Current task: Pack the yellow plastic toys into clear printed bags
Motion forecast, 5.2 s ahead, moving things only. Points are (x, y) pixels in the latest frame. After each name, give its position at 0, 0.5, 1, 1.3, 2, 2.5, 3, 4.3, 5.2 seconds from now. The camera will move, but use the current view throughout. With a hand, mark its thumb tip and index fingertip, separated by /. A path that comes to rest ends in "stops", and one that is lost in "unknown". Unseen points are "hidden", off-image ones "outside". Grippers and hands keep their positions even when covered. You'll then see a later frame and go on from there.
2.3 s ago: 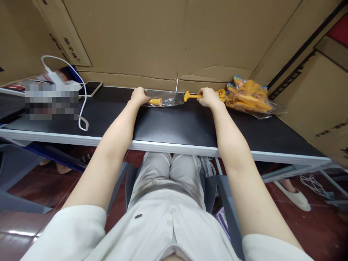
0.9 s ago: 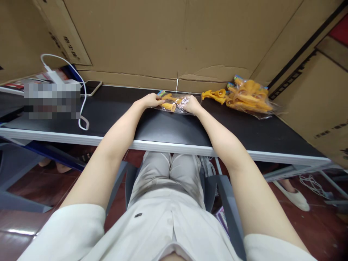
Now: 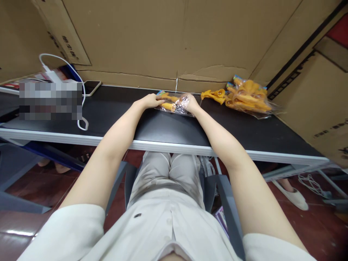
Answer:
clear printed plastic bag: (173, 103) (172, 103) (169, 101) (167, 99) (167, 99) (167, 99) (167, 99) (163, 98) (166, 101)
yellow plastic toy with metal shaft: (171, 98) (169, 97) (164, 96) (159, 94) (159, 94) (159, 95) (159, 95) (155, 94) (159, 96)
yellow plastic toy: (209, 94) (209, 94) (209, 94) (207, 94) (208, 94) (203, 97) (198, 98) (188, 104) (185, 103)
left hand: (165, 102)/(163, 102) (163, 101)/(163, 100) (159, 100)/(156, 99) (153, 97)/(147, 96) (153, 97)/(147, 96) (152, 97)/(148, 96) (152, 97)/(147, 96) (148, 97)/(143, 94) (150, 96)/(147, 95)
right hand: (174, 102)/(177, 101) (175, 103)/(175, 103) (185, 99)/(181, 97) (209, 93)/(211, 83) (209, 94)/(210, 91) (203, 100)/(202, 94) (201, 100)/(199, 94) (186, 108)/(186, 103) (185, 104)/(182, 96)

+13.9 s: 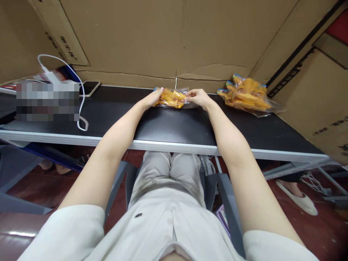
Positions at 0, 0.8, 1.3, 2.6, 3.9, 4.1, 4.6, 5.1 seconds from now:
clear printed plastic bag: (172, 99) (172, 100) (172, 100) (173, 101) (169, 113) stops

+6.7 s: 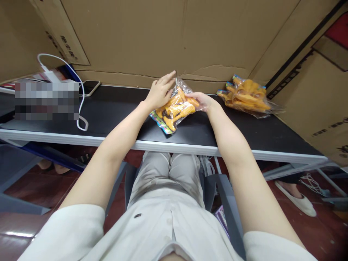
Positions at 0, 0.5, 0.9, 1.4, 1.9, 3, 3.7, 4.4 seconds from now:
clear printed plastic bag: (175, 107) (241, 70) (257, 80) stops
left hand: (173, 92)/(178, 80) (163, 91)/(166, 80) (163, 94)/(167, 85) (162, 97)/(167, 92) (148, 90)/(148, 85) unknown
right hand: (182, 96)/(180, 98) (247, 72)/(245, 70) (275, 65)/(260, 64) (248, 72)/(256, 58) (197, 103)/(197, 101) (197, 104)/(197, 101) (209, 87)/(204, 90) (227, 72)/(219, 78)

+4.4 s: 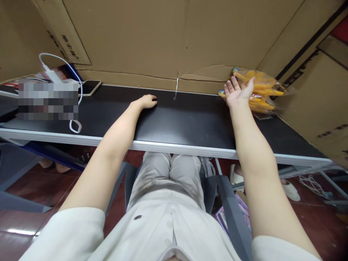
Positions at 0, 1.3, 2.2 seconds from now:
clear printed plastic bag: (260, 83) (245, 80) (175, 96)
right hand: (229, 72)/(220, 78) (222, 73)/(210, 84) (185, 113)/(185, 93)

